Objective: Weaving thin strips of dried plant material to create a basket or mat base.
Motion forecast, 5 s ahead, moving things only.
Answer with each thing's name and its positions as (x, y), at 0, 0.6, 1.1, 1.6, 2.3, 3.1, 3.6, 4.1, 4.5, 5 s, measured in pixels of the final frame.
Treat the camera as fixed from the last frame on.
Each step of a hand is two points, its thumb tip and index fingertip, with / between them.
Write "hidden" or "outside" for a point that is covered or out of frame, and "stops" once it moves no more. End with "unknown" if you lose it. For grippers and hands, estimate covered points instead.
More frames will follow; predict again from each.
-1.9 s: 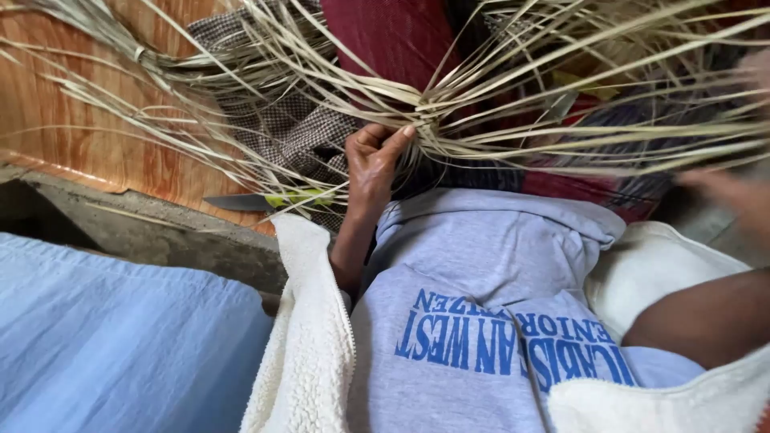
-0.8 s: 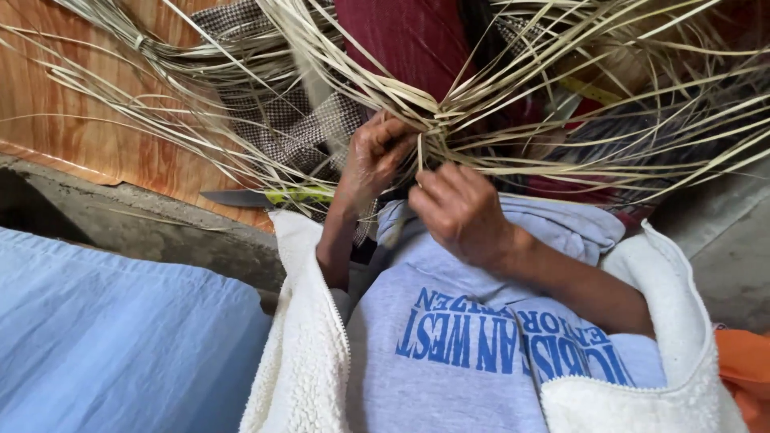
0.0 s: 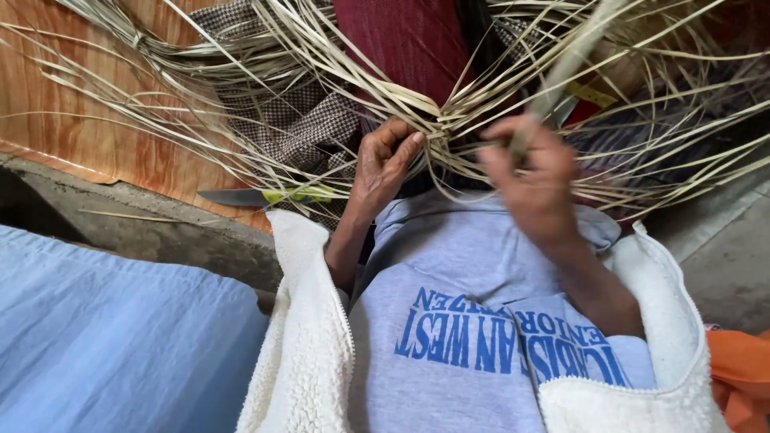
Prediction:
left hand: (422, 135)/(427, 143) (422, 136)/(432, 142) (424, 134)/(429, 143) (427, 137)/(430, 149) (437, 147)/(439, 138) (432, 136)/(433, 142) (429, 134)/(417, 146) (426, 138)/(433, 144) stops
right hand: (486, 151)/(487, 134) (437, 164)/(439, 162) (446, 167)/(440, 156) (433, 137)/(425, 132) (443, 137)/(441, 131) (451, 175)/(452, 175) (514, 206)/(522, 195) (444, 180)/(457, 171) (454, 170)/(449, 163) (449, 160)/(458, 162)

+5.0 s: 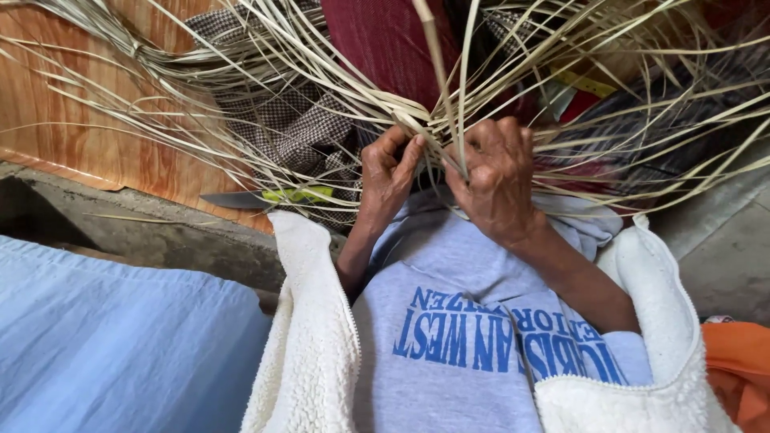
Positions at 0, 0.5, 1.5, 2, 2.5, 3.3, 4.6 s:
left hand: (421, 138)/(429, 141) (424, 137)/(431, 140) (435, 146)/(431, 145) (431, 154)/(432, 154) (428, 140)/(429, 147) (425, 140)/(425, 145) (435, 145)/(434, 152)
right hand: (444, 158)/(454, 160) (445, 166)/(452, 178) (438, 142)/(431, 137) (425, 124)/(429, 116) (453, 178)/(455, 173) (439, 173)/(451, 161) (433, 145)/(429, 128)

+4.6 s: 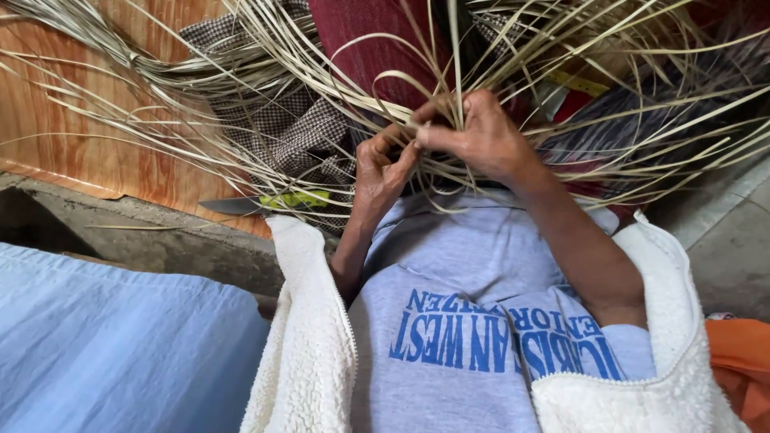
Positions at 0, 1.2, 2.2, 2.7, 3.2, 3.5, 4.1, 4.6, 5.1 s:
woven base of dried plant strips: (425, 130) (415, 129) (422, 134) (436, 140) (434, 141) (422, 136) (409, 134) stops
left hand: (425, 143)/(425, 150) (418, 139)/(413, 153) (422, 143)/(423, 153) (422, 151)/(421, 150) (374, 201)/(378, 181) (294, 170)/(292, 170) (71, 249)/(66, 235) (267, 134)/(263, 125) (390, 144)/(392, 145)
right hand: (422, 142)/(418, 126) (438, 179)/(421, 142) (448, 132)/(450, 132) (280, 320)/(291, 328) (354, 214)/(343, 224) (402, 173)/(417, 138) (413, 159)/(421, 133) (411, 156)/(410, 129) (412, 152)/(412, 132)

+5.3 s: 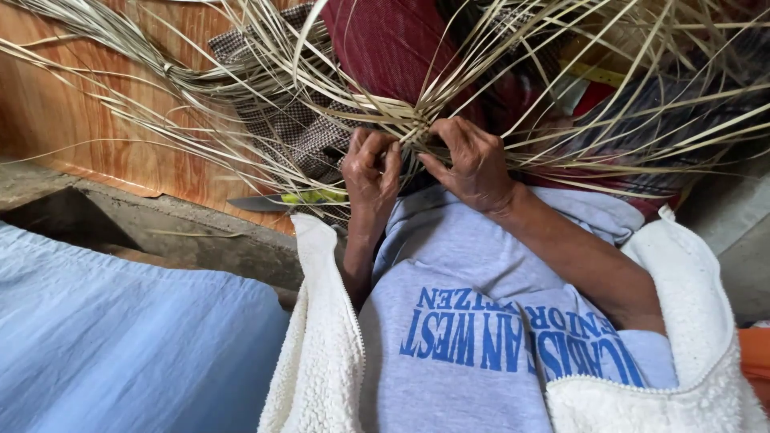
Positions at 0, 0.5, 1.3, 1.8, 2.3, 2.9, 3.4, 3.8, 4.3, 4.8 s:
woven base of dried plant strips: (415, 129) (416, 131) (413, 128) (412, 127) (411, 126) (421, 115) (430, 119) (431, 123) stops
left hand: (396, 140)/(400, 144) (408, 144)/(404, 157) (407, 142)/(411, 155) (408, 145)/(412, 147) (402, 141)/(403, 146) (415, 131)/(417, 139) (418, 136)/(421, 148) (420, 139)/(420, 140) (424, 144)/(414, 151) (419, 140)/(425, 139)
right hand: (420, 150)/(428, 129) (498, 158)/(490, 128) (439, 177)/(427, 144) (433, 172)/(413, 135) (449, 153)/(431, 138) (442, 160)/(440, 121) (452, 147)/(450, 144) (453, 147)/(453, 140) (410, 140)/(401, 131) (432, 180)/(438, 173)

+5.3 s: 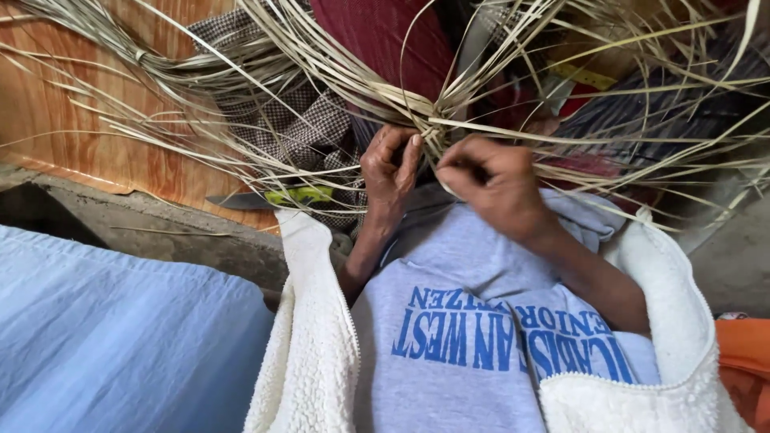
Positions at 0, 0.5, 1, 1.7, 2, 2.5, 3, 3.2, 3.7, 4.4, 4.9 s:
left hand: (415, 136)/(422, 139) (417, 138)/(421, 139) (422, 145)/(420, 150) (422, 147)/(423, 136) (425, 148)/(426, 142) (424, 144)/(418, 148) (415, 133)/(419, 139) (415, 137)/(420, 138) (419, 139)/(421, 138) (424, 137)/(424, 142) (423, 156)/(425, 145)
right hand: (446, 168)/(444, 160) (439, 156)/(444, 152) (413, 135)/(424, 134) (428, 121)/(426, 113) (415, 130)/(413, 122) (421, 178)/(427, 173) (465, 183)/(469, 178) (444, 157)/(450, 156) (441, 166)/(442, 162) (430, 180)/(413, 159) (419, 143)/(416, 123)

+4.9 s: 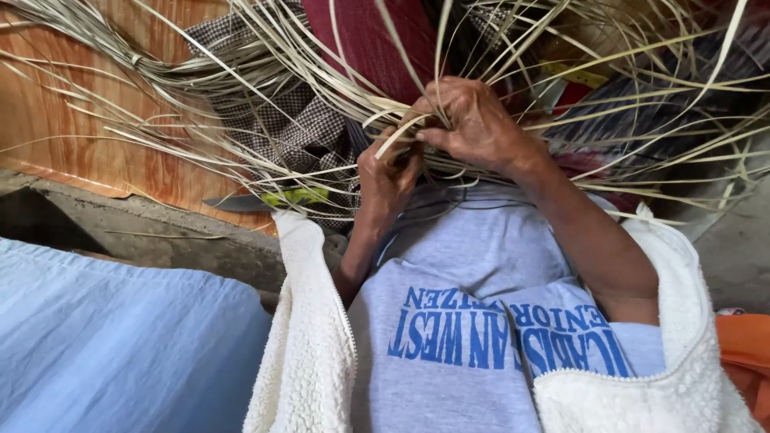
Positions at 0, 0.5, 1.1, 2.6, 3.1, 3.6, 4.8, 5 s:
left hand: (419, 152)/(420, 142) (428, 150)/(425, 159) (421, 147)/(419, 149) (426, 146)/(419, 147) (422, 143)/(415, 148) (242, 29)/(243, 39) (402, 147)/(402, 147) (401, 146)/(401, 151)

